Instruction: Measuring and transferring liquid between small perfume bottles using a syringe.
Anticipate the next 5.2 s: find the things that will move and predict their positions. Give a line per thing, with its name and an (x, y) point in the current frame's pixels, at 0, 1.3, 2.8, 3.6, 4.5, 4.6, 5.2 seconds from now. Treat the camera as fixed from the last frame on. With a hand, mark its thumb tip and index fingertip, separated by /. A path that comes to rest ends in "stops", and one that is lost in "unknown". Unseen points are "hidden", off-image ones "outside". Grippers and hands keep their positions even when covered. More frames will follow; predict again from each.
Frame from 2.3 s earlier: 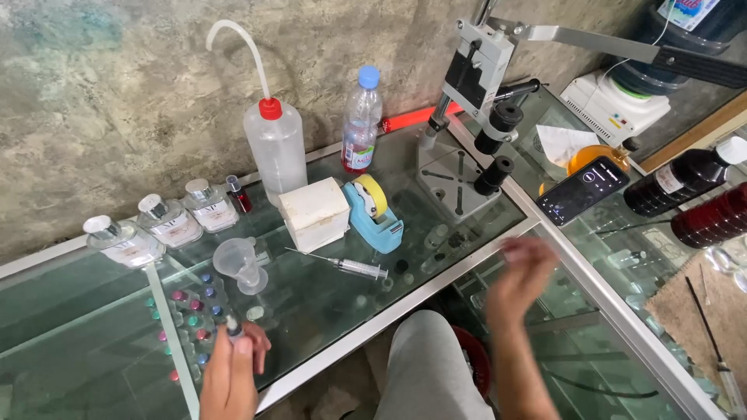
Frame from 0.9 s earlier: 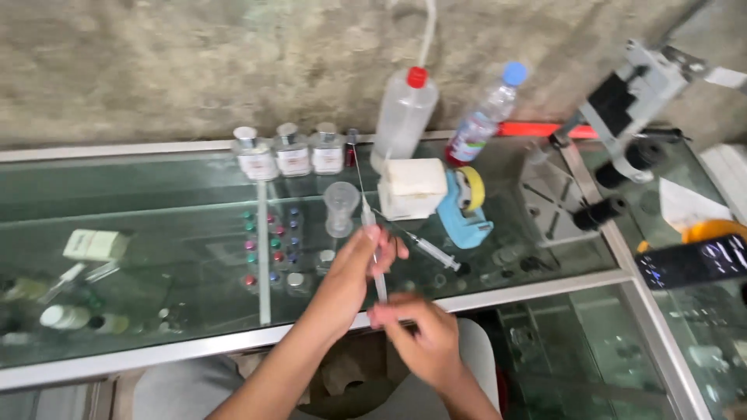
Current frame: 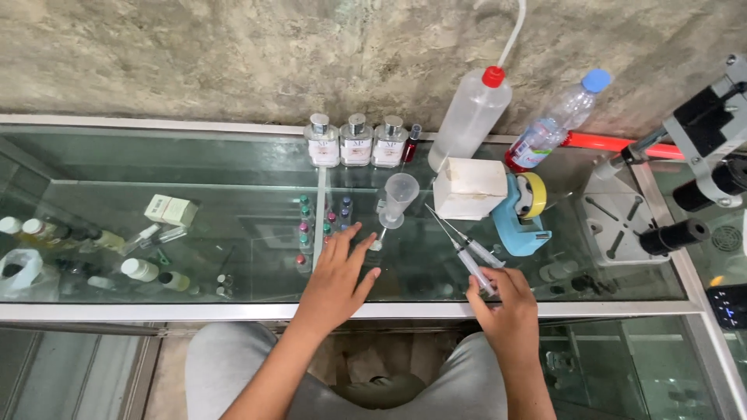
left hand: (379, 270)/(375, 237) (380, 263)/(368, 227) stops
right hand: (474, 284)/(480, 273) (475, 216)/(476, 193) (491, 193)/(488, 181) (484, 189)/(483, 176) (469, 185)/(474, 193) (465, 186)/(474, 199) (464, 183)/(459, 193)

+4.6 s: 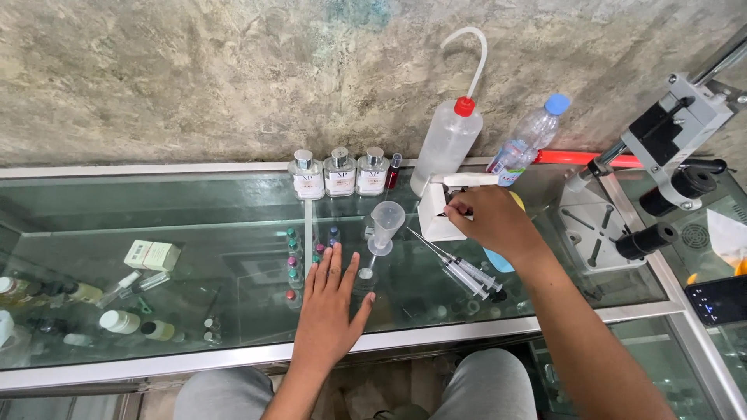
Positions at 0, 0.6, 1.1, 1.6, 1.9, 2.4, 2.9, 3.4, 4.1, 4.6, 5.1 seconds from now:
small frosted perfume bottle: hidden hidden hidden (452, 205) (465, 202) (416, 263) (407, 256) (405, 255) (404, 266) (399, 267) (409, 258)
black spray cap with white tube: hidden hidden hidden hidden (492, 187) (435, 250) (417, 245) (419, 246) (397, 249) (379, 252) (349, 234)
left hand: (372, 294)/(356, 254) (372, 294)/(355, 253) (372, 294)/(355, 253) (371, 294)/(355, 254) (371, 295)/(355, 255) (388, 265)/(364, 223) (366, 242)/(357, 228) (366, 237)/(361, 225) (389, 259)/(389, 228) (394, 254)/(380, 246) (333, 243)/(324, 246)
right hand: (448, 211)/(458, 223) (447, 208)/(443, 218) (449, 218)/(458, 225) (465, 200)/(464, 202) (487, 198)/(482, 199) (425, 263)/(429, 258) (406, 252)/(408, 249) (398, 261)/(400, 246) (386, 274)/(387, 266) (390, 273)/(393, 260) (392, 258)/(404, 252)

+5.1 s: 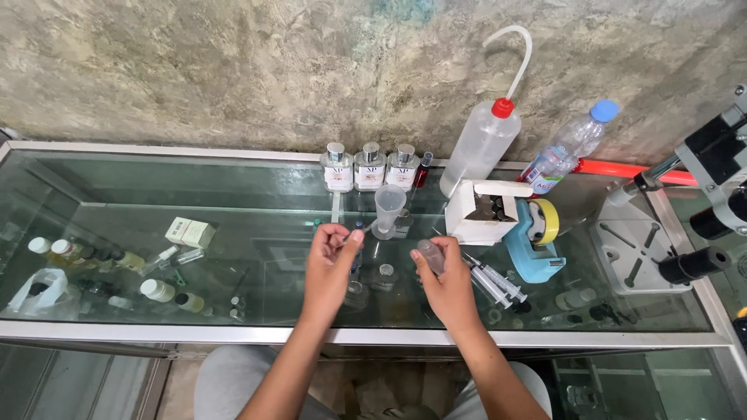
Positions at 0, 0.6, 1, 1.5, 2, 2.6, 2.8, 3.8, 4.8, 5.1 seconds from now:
small frosted perfume bottle: (431, 255) (421, 218) (420, 215) (422, 226) (421, 218) (413, 205) (412, 209) stops
black spray cap with white tube: (373, 225) (345, 205) (347, 213) (347, 213) (347, 213) hidden hidden hidden hidden hidden
clear plastic measuring cup: (388, 210) (388, 210) (388, 210) (381, 212) (389, 185) (372, 163) (372, 162) (382, 168) stops
left hand: (357, 233)/(348, 235) (352, 212)/(348, 201) (354, 225)/(345, 194) (383, 240)/(363, 196) (404, 206)/(383, 182) (398, 196)/(382, 165) (398, 195)/(383, 164) (389, 199)/(397, 170) (391, 196)/(404, 173) (392, 194)/(405, 174)
right hand: (414, 254)/(427, 249) (415, 223)/(414, 213) (412, 219)/(414, 211) (398, 228)/(412, 220) (413, 225)/(408, 224) (399, 209)/(399, 209) (396, 213)/(401, 212) (402, 212)/(406, 212) stops

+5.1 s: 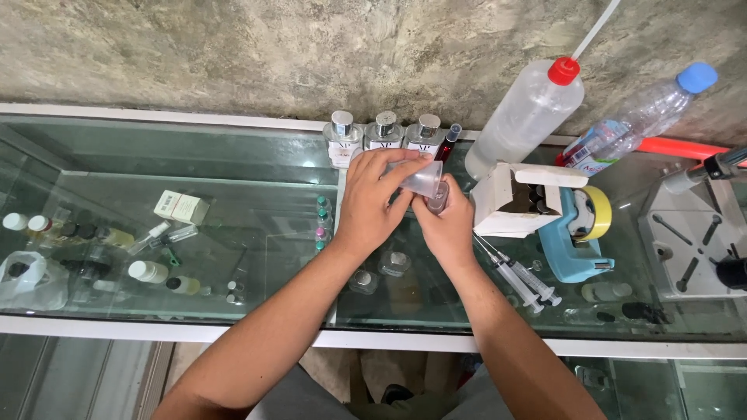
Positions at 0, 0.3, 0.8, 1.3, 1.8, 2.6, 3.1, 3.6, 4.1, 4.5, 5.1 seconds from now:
small frosted perfume bottle: (437, 198) (438, 199) (437, 199) (436, 199) (436, 200) (435, 200) (434, 201) (433, 205) (424, 209) (417, 215) (413, 222)
clear plastic measuring cup: (419, 177) (419, 177) (420, 177) (420, 177) (419, 177) (421, 177) (422, 177) (425, 180) (422, 185) (411, 168) (402, 170)
left hand: (411, 180)/(430, 158) (414, 181)/(431, 159) (413, 181)/(432, 159) (413, 179)/(430, 160) (412, 179)/(431, 159) (411, 179)/(432, 160) (412, 178)/(433, 160) (416, 175)/(439, 167) (413, 177)/(437, 163) (418, 183)/(404, 135) (419, 190)/(390, 134)
right hand: (417, 197)/(427, 198) (415, 197)/(425, 196) (414, 197)/(424, 196) (413, 196)/(422, 194) (412, 197)/(422, 193) (414, 197)/(424, 194) (413, 198)/(421, 187) (414, 199)/(424, 180) (412, 208)/(422, 193) (390, 228)/(406, 212) (385, 233)/(409, 222)

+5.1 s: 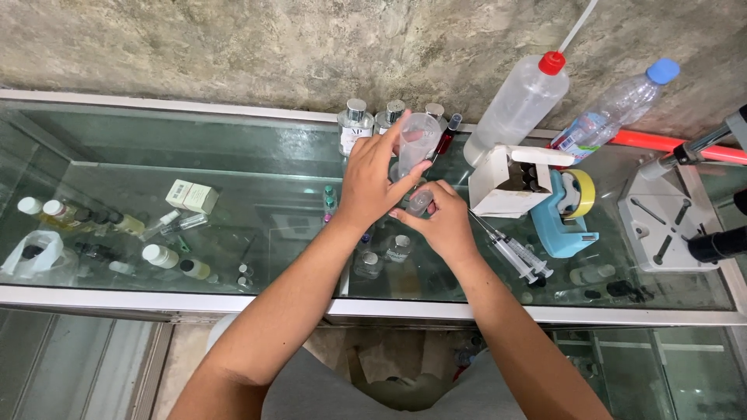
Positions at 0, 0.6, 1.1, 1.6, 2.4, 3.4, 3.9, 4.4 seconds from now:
clear plastic measuring cup: (417, 142) (406, 141) (397, 139) (399, 141) (481, 108) (469, 132) stops
small dark red bottle: (445, 140) (445, 140) (442, 143) (452, 190) (468, 211) (470, 209) (459, 213) (469, 213)
small black sprayer top: (454, 121) (454, 121) (457, 150) (460, 182) (470, 202) (470, 201) (462, 199) (474, 204)
wash bottle with red cap: (517, 107) (517, 107) (517, 107) (517, 107) (517, 107) (538, 107) stops
left hand: (429, 164)/(406, 111) (428, 161)/(392, 105) (420, 159)/(378, 106) (419, 157)/(379, 107) (483, 128)/(475, 90) (551, 124)/(561, 69) (535, 101)/(560, 19) (410, 249)/(391, 214)
right hand: (394, 210)/(415, 201) (447, 172)/(453, 161) (445, 132)/(452, 114) (452, 187)/(460, 177) (455, 204)/(461, 195) (456, 209)/(464, 190) (446, 211)/(461, 194) (461, 207)/(463, 196)

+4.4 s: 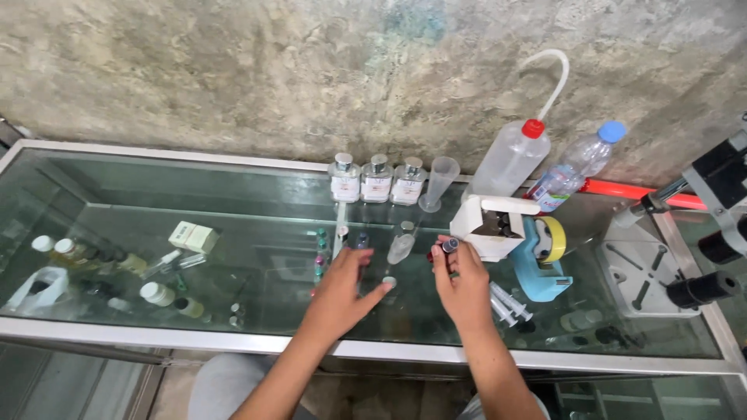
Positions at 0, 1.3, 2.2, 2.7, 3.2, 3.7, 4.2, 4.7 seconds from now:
small dark red bottle: (445, 254) (429, 234) (421, 229) (420, 234) (412, 231) (410, 231) stops
small black sprayer top: (449, 246) (430, 223) hidden hidden (403, 183) (387, 180) (387, 189) (393, 211)
left hand: (388, 288)/(373, 255) (437, 243)/(444, 203) (440, 201)/(418, 202) (416, 188)/(409, 196) (406, 162)/(397, 191) (380, 174)/(389, 184) (386, 200)/(388, 188) (390, 221)/(391, 212)
right hand: (437, 249)/(440, 239) (428, 234)/(422, 243) (417, 232)/(416, 230) (411, 234)/(422, 233) (402, 233)/(414, 228) (400, 237)/(414, 223) (409, 251)/(424, 232) (513, 307)/(511, 297)

